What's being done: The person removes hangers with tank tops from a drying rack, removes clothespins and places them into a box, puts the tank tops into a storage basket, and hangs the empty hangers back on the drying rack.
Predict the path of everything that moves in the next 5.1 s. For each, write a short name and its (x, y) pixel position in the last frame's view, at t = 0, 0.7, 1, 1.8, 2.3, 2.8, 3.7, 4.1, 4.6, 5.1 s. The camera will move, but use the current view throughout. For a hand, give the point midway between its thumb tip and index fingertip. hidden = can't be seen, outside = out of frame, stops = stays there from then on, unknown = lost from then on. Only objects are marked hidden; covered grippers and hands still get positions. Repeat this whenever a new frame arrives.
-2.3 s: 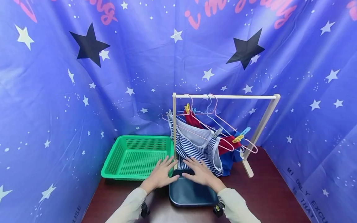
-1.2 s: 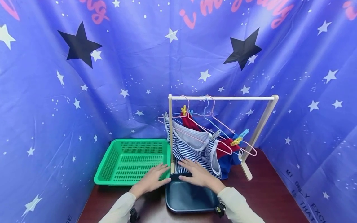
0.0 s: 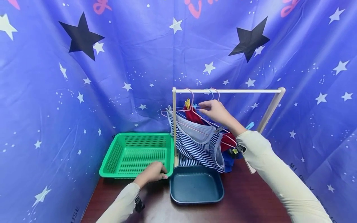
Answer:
pink wire hanger: (194, 122) (194, 121) (195, 121) (198, 116) (208, 117) (211, 125) (220, 132) (224, 133) (214, 137) (207, 141)
navy and white striped tank top: (197, 146) (196, 145) (197, 145) (199, 143) (204, 142) (206, 146) (209, 150) (212, 151) (209, 154) (205, 157)
gray clothespin: (169, 111) (169, 111) (170, 111) (171, 109) (179, 106) (181, 115) (189, 118) (189, 122) (182, 131) (176, 138)
left hand: (171, 179) (169, 176) (169, 176) (170, 176) (170, 176) (171, 177) (172, 177) (172, 177) (178, 162) (177, 136)
right hand: (204, 108) (198, 115) (197, 114) (201, 109) (212, 110) (217, 118) (227, 125) (233, 128) (227, 133) (218, 137)

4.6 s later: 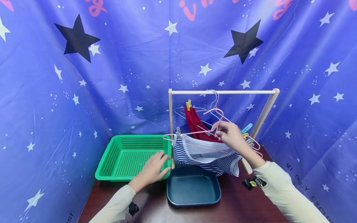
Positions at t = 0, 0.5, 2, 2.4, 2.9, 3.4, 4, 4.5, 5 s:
pink wire hanger: (211, 138) (204, 142) (195, 141) (194, 142) (194, 142) (193, 142) (192, 140) stops
navy and white striped tank top: (206, 155) (201, 158) (196, 158) stops
gray clothespin: (178, 133) (172, 139) (165, 143) (163, 142) (162, 144) (162, 142) (165, 144) hidden hidden
left hand: (175, 164) (174, 137) (169, 141) (168, 139) (168, 138) (166, 137) (172, 141) (184, 152) (195, 160)
right hand: (223, 134) (214, 137) (203, 135) (202, 135) (201, 136) (201, 136) (200, 135) stops

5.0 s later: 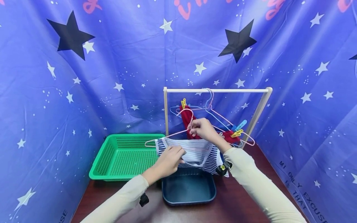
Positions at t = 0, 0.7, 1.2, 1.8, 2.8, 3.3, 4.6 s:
pink wire hanger: (186, 138) (183, 138) (181, 140) (180, 141) (180, 141) (179, 147) (176, 151)
gray clothespin: hidden hidden hidden hidden (210, 152) (206, 161) (196, 168)
left hand: (190, 158) (199, 181) (201, 186) (198, 191) (196, 192) (197, 193) (206, 170)
right hand: (194, 131) (191, 131) (188, 132) (185, 133) (186, 137) (184, 140) (177, 145)

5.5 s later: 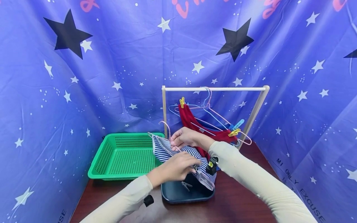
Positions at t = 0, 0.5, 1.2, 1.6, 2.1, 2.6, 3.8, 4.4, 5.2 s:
pink wire hanger: (173, 150) (173, 150) (173, 149) (173, 149) (172, 149) (173, 147) (182, 137) (186, 133) (186, 132)
navy and white striped tank top: (186, 155) (188, 158) (188, 161) (188, 162) (188, 163) (187, 163) (187, 152) (188, 149) (189, 149)
gray clothespin: (196, 168) (194, 168) (193, 167) (192, 165) (192, 163) (191, 161) hidden hidden hidden
left hand: (203, 168) (203, 168) (200, 164) (200, 162) (199, 160) (198, 158) (182, 171) (182, 179) (180, 179)
right hand: (176, 145) (175, 145) (175, 146) (176, 146) (176, 146) (178, 145) (188, 130) (192, 126) (192, 125)

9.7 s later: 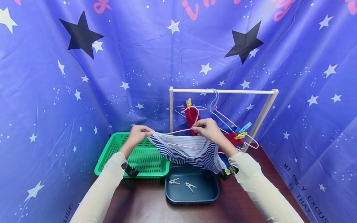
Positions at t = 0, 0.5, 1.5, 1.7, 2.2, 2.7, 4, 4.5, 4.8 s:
pink wire hanger: (192, 137) (193, 137) (187, 134) (185, 135) (182, 135) (180, 132) (173, 120) (174, 105) (181, 106)
left hand: (157, 133) (153, 134) (153, 142) (155, 143) (170, 142) (189, 148) (199, 159) (196, 155) (195, 155)
right hand: (198, 129) (199, 129) (192, 127) (190, 128) (187, 128) (183, 125) (180, 112) (184, 99) (193, 99)

